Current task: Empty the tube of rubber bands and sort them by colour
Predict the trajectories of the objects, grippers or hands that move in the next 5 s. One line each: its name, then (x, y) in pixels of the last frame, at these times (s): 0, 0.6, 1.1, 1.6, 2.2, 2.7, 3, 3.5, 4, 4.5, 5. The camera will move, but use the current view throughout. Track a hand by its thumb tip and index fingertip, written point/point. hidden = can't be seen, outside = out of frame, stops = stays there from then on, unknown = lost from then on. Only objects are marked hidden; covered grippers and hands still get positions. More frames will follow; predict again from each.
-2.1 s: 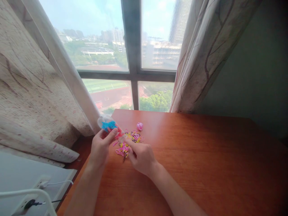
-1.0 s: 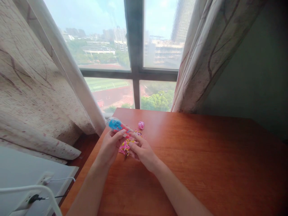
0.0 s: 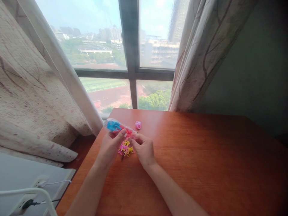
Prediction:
clear plastic tube: (119, 128) (119, 128) (109, 126) (108, 127) (112, 127) (109, 126) (112, 127) (122, 129) (109, 126) (106, 126) (110, 126)
left hand: (126, 130)/(125, 130) (130, 134)/(124, 130) (122, 128)/(117, 129) (119, 129)/(114, 129) (121, 129)/(117, 129) (118, 127)/(115, 127) (117, 126)/(117, 128) (128, 131)/(127, 131) (119, 127)/(116, 127) (117, 129)/(112, 126) (121, 130)/(116, 126)
right hand: (128, 139)/(127, 136) (128, 138)/(128, 137) (134, 136)/(132, 131) (137, 138)/(132, 133) (133, 141)/(130, 136) (134, 142)/(128, 137) (131, 142)/(125, 138) (124, 152)/(124, 131) (125, 150)/(123, 132) (133, 142)/(129, 134) (134, 141)/(130, 135)

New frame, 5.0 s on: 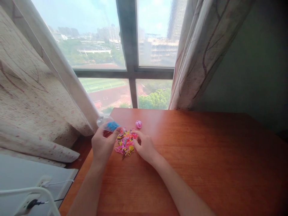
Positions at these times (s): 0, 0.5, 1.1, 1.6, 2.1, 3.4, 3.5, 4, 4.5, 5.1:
clear plastic tube: (110, 126) (110, 126) (120, 128) (108, 125) (114, 127) (114, 126) (113, 125) (118, 127) (111, 126) (111, 126)
left hand: (121, 130)/(116, 126) (116, 125)/(116, 127) (127, 130)/(126, 130) (119, 128)/(113, 127) (124, 129)/(119, 125) (124, 129)/(120, 126) (122, 128)/(118, 125) (124, 128)/(124, 128) (119, 126)/(117, 125) (123, 128)/(118, 126)
right hand: (134, 141)/(130, 135) (130, 146)/(123, 135) (122, 151)/(121, 133) (131, 141)/(128, 135) (135, 139)/(130, 135) (139, 135)/(134, 133) (138, 136)/(133, 134) (129, 149)/(125, 131) (133, 139)/(131, 134) (141, 133)/(137, 133)

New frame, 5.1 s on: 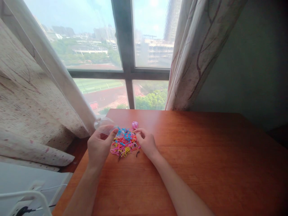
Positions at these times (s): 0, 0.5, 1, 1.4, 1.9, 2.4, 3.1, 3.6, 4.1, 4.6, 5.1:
clear plastic tube: (107, 127) (113, 128) (112, 127) (106, 126) (110, 128) (116, 138) (117, 117) (127, 122) stops
pink tube cap: (135, 125) (135, 125) (135, 125) (135, 125) (135, 125) (135, 125) (137, 120) (134, 119) stops
left hand: (118, 129)/(114, 127) (122, 133)/(117, 129) (121, 131)/(116, 127) (115, 129)/(111, 127) (118, 129)/(113, 123) (124, 140)/(119, 138) (123, 119)/(114, 110) (126, 125)/(122, 120) (120, 138)/(114, 127) (123, 144)/(124, 136) (162, 151)/(167, 141)
right hand: (138, 134)/(133, 134) (138, 134)/(134, 134) (137, 136)/(133, 135) (139, 134)/(134, 133) (138, 133)/(135, 130) (138, 130)/(136, 124) (137, 122)/(133, 117) (139, 124)/(135, 115) (154, 133)/(151, 127) (158, 142)/(155, 136) (162, 140)/(157, 136)

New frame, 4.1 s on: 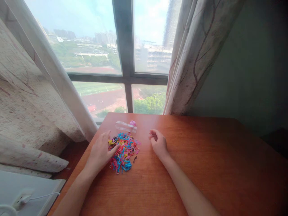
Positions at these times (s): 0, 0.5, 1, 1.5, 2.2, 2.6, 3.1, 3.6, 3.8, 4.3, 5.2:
left hand: (118, 143)/(112, 131) (121, 150)/(122, 142) (160, 157)/(166, 146) (157, 160)/(163, 152) stops
right hand: (153, 138)/(149, 132) (156, 148)/(154, 141) (160, 145)/(155, 141) (158, 150)/(152, 145) stops

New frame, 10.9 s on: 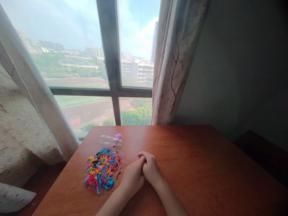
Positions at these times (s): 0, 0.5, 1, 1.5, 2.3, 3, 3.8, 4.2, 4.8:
pile of colourful rubber bands: (104, 169) (104, 169) (104, 169) (104, 169) (104, 169) (106, 170) (136, 171) (145, 171) (143, 177)
left hand: (141, 174)/(148, 163) (141, 174)/(148, 163) (141, 174)/(148, 163) (141, 174)/(148, 162) (141, 171)/(147, 164) (106, 153)/(108, 149) (143, 161)/(149, 156) (158, 169)/(163, 160) (121, 175)/(117, 163)
right hand: (143, 162)/(136, 158) (143, 162)/(136, 157) (143, 162)/(136, 157) (143, 162)/(136, 157) (142, 162)/(136, 158) (133, 160)/(131, 157) (151, 153)/(148, 150) (160, 152)/(155, 150) (154, 154)/(149, 150)

